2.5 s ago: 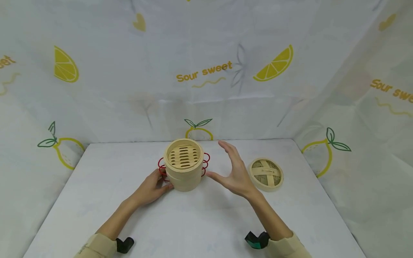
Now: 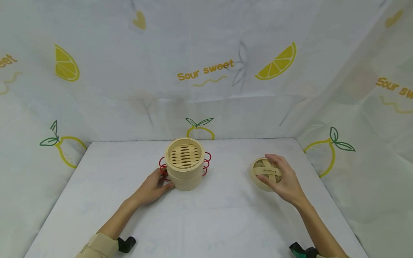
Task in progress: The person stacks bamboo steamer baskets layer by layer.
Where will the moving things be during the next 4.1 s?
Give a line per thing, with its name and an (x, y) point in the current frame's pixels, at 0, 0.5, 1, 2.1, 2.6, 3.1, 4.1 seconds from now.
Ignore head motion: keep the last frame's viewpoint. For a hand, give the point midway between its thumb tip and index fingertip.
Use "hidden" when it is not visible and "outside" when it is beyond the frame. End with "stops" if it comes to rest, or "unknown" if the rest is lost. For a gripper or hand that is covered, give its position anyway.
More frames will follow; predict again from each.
woven bamboo steamer lid: (267, 173) (267, 173) (267, 173) (268, 174) (267, 174) (267, 173) (260, 166)
right hand: (268, 168) (272, 168) (273, 170) (273, 171) (273, 171) (275, 170) (268, 160)

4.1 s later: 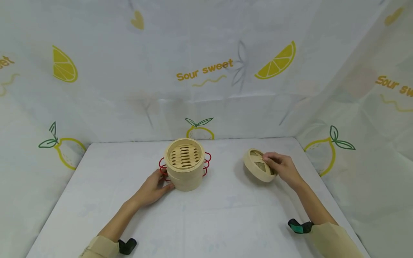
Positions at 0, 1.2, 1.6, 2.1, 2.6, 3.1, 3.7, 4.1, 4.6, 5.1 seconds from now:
woven bamboo steamer lid: (260, 166) (238, 153) (230, 149) (224, 147) (216, 144) (208, 142) (194, 141) (189, 142) (185, 144) (183, 146)
right hand: (269, 159) (248, 145) (241, 142) (234, 140) (227, 136) (219, 136) (206, 135) (200, 136) (196, 138) (191, 140)

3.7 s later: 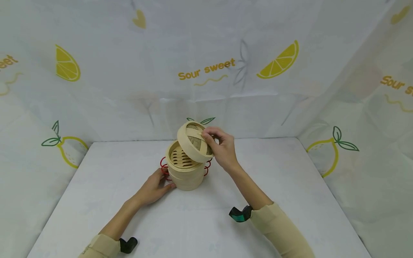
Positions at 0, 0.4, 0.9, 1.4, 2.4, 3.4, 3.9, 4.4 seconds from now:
woven bamboo steamer lid: (196, 141) (190, 142) (186, 143) (185, 146) (183, 149) (183, 151) (183, 150) hidden
right hand: (207, 135) (202, 136) (197, 137) (192, 140) (188, 143) stops

